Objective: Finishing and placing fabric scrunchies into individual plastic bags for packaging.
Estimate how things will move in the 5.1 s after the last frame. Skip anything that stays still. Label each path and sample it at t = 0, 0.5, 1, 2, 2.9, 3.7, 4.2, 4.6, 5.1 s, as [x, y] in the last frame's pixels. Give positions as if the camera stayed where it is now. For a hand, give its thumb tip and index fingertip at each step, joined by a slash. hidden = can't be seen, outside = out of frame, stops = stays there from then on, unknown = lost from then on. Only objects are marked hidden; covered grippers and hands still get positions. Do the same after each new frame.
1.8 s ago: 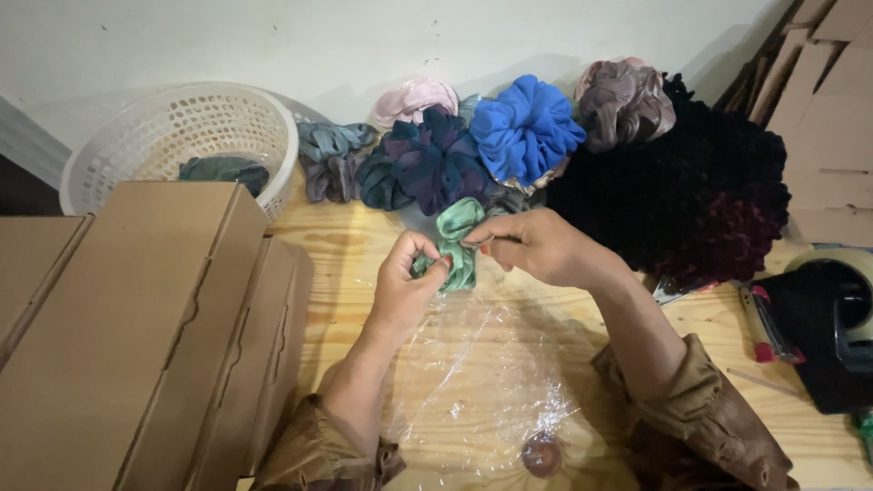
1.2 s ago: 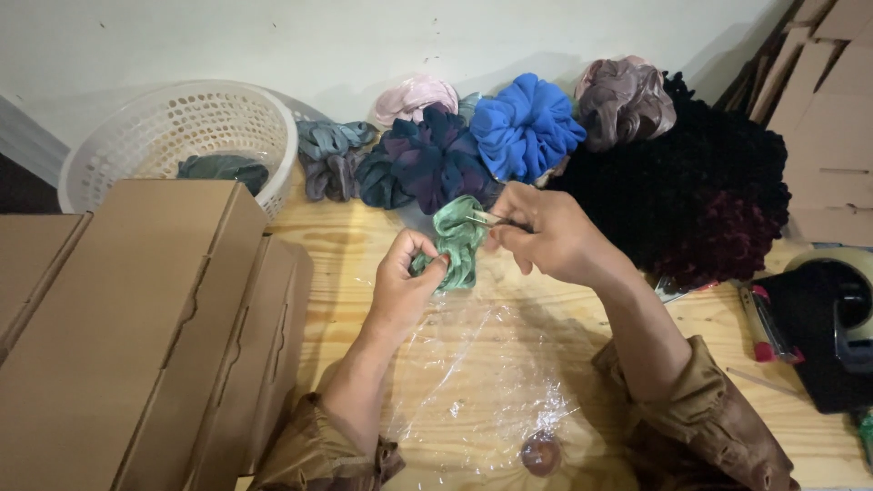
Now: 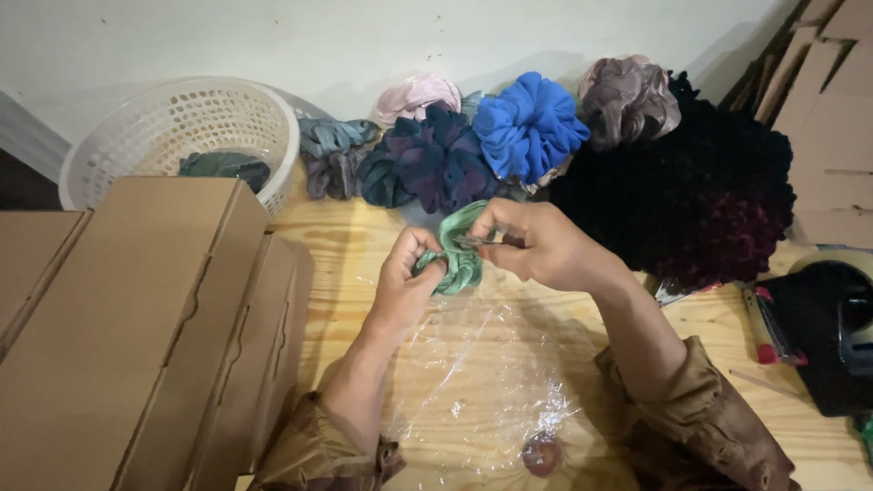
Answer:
light green satin scrunchie: [457, 250] [451, 248] [452, 251] [453, 243] [459, 243] [464, 266] [443, 241] stops
small metal thread snips: [487, 241] [482, 242] [475, 248] [483, 244] [508, 220] [497, 231] [487, 234] [476, 246] [481, 245]
left hand: [445, 263]/[437, 252] [443, 249]/[428, 244] [450, 249]/[435, 226] [442, 258]/[450, 251] [445, 263]/[454, 254] [442, 241]/[468, 243] [446, 256]/[426, 242] [439, 263]/[430, 241] [433, 261]/[430, 239]
right hand: [485, 250]/[472, 241] [485, 246]/[469, 244] [473, 254]/[455, 245] [493, 250]/[465, 231] [491, 237]/[478, 210] [484, 238]/[475, 236] [475, 244]/[463, 240] [475, 251]/[449, 231] [479, 254]/[458, 238]

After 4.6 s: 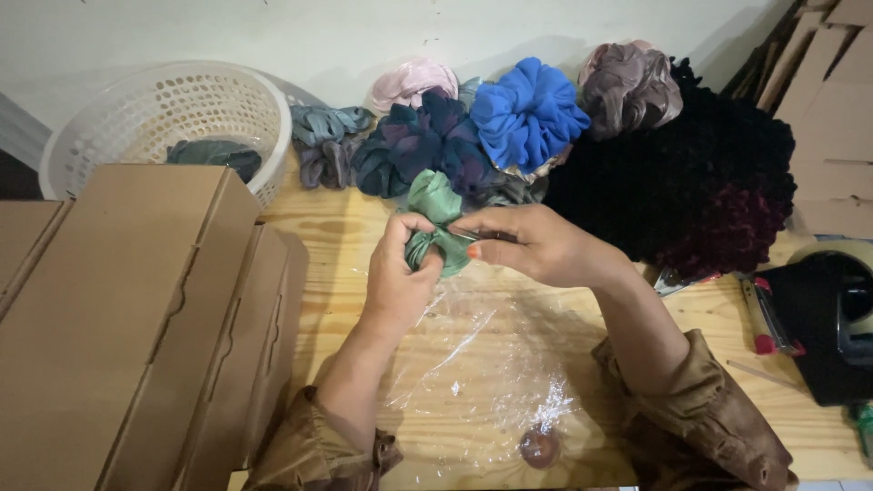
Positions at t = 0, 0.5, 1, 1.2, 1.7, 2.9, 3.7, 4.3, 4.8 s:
left hand: [435, 254]/[427, 232] [429, 253]/[427, 230] [424, 245]/[423, 234] [450, 248]/[423, 229] [441, 248]/[418, 205] [452, 251]/[444, 222] [437, 250]/[421, 204] [443, 259]/[454, 250] [431, 264]/[437, 249]
right hand: [473, 242]/[446, 221] [477, 245]/[455, 229] [482, 243]/[452, 222] [485, 249]/[457, 229] [494, 244]/[462, 231] [471, 247]/[448, 227] [488, 235]/[464, 234] [491, 239]/[460, 228] [502, 230]/[468, 223]

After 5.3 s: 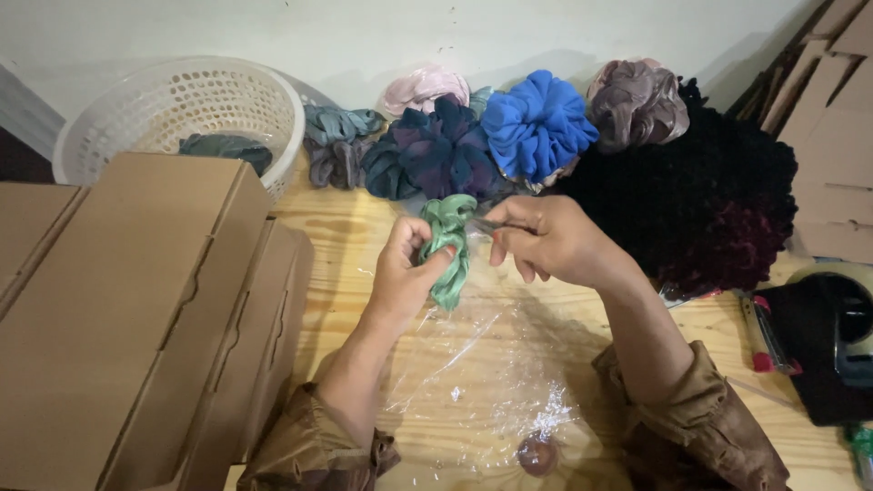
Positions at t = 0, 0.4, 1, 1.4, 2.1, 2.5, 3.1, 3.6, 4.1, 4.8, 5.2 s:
light green satin scrunchie: [447, 247] [447, 250] [446, 255] [451, 259] [452, 264] [448, 233] [448, 239] [457, 251] [458, 250] [440, 242] [443, 242]
small metal thread snips: [488, 225] [500, 215] [482, 231] [483, 239] [482, 243] [484, 237] [487, 222] [475, 246] [476, 231] stops
left hand: [451, 252]/[430, 239] [441, 252]/[429, 216] [441, 256]/[440, 211] [442, 271]/[458, 229] [434, 246]/[452, 235] [453, 258]/[441, 239] [443, 249]/[427, 200] [444, 243]/[446, 220] [457, 252]/[450, 218] [432, 233]/[419, 231] [430, 242]/[427, 227]
right hand: [508, 240]/[480, 231] [510, 233]/[504, 224] [486, 240]/[467, 222] [491, 243]/[467, 230] [491, 250]/[460, 226] [493, 244]/[466, 224] [504, 225]/[477, 212] [487, 248]/[455, 234] [491, 234]/[467, 224] [495, 236]/[463, 216] [490, 231]/[462, 214]

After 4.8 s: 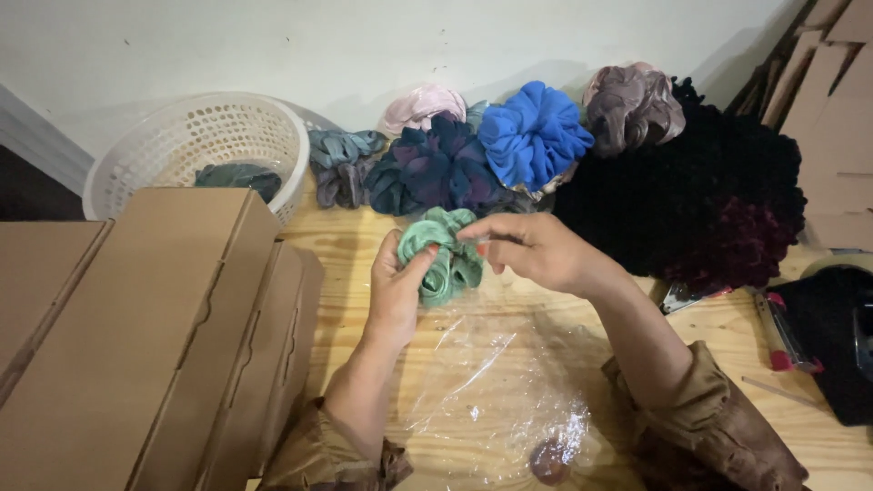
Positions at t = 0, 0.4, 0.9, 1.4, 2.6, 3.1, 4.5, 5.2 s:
light green satin scrunchie: [442, 255] [445, 255] [450, 255] [451, 255] [459, 261] [452, 259] [448, 265] [458, 275]
left hand: [433, 247]/[421, 245] [432, 255]/[428, 241] [438, 257]/[432, 249] [422, 243]/[428, 261] [441, 271]/[442, 257] [433, 259]/[433, 248] [437, 257]/[432, 247] [443, 255]/[437, 257]

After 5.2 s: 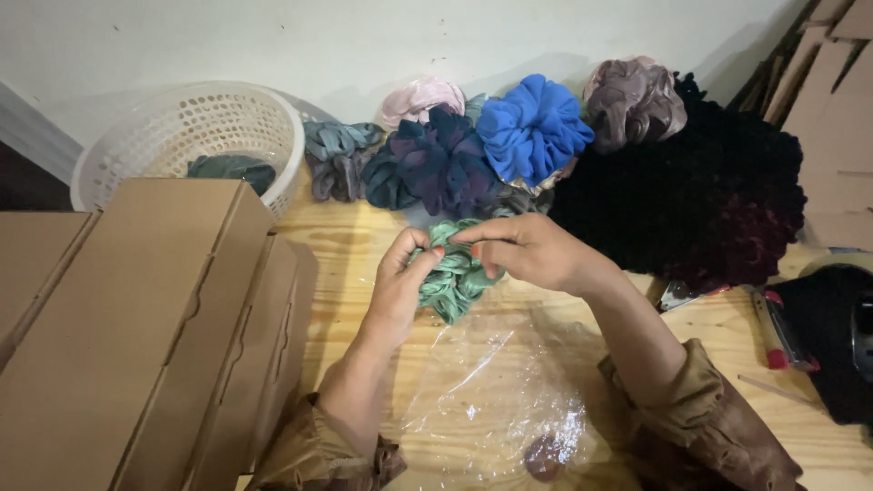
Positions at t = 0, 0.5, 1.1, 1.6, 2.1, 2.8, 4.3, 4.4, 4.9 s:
light green satin scrunchie: [454, 270] [451, 269] [449, 248] [454, 248] [452, 246] [445, 242] [442, 244] [444, 246] [443, 257]
small metal thread snips: [468, 245] [464, 248] [477, 226] [473, 241] [476, 233] [471, 238] [474, 238] [477, 231] [467, 245]
left hand: [439, 250]/[433, 252] [435, 246]/[432, 252] [431, 247]/[420, 218] [439, 259]/[445, 261] [439, 257]/[442, 258] [435, 242]/[399, 200] [420, 239]/[417, 238] [422, 236]/[417, 244] [442, 248]/[427, 240]

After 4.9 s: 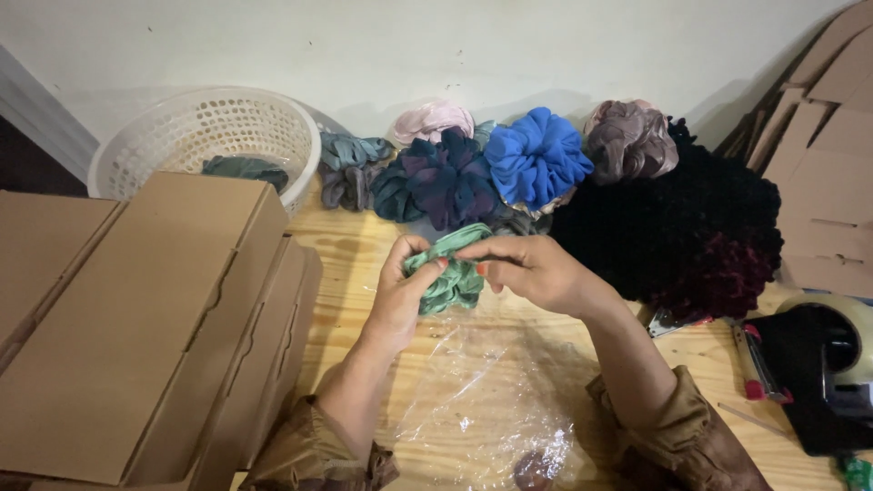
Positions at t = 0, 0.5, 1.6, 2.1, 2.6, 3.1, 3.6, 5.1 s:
small metal thread snips: [473, 261] [477, 264] [498, 238] [478, 261] [475, 256] [489, 250] [484, 265] [480, 270]
left hand: [447, 262]/[433, 253] [444, 260]/[432, 254] [446, 270]/[442, 260] [435, 253]/[431, 249] [446, 262]/[446, 244] [426, 258]/[436, 254] [444, 264]/[428, 268] [451, 268]/[444, 253]
right hand: [488, 265]/[459, 247] [495, 268]/[466, 258] [506, 239]/[484, 228] [487, 263]/[465, 250] [487, 258]/[465, 244] [507, 256]/[476, 235] [498, 274]/[469, 257] [493, 280]/[461, 259]

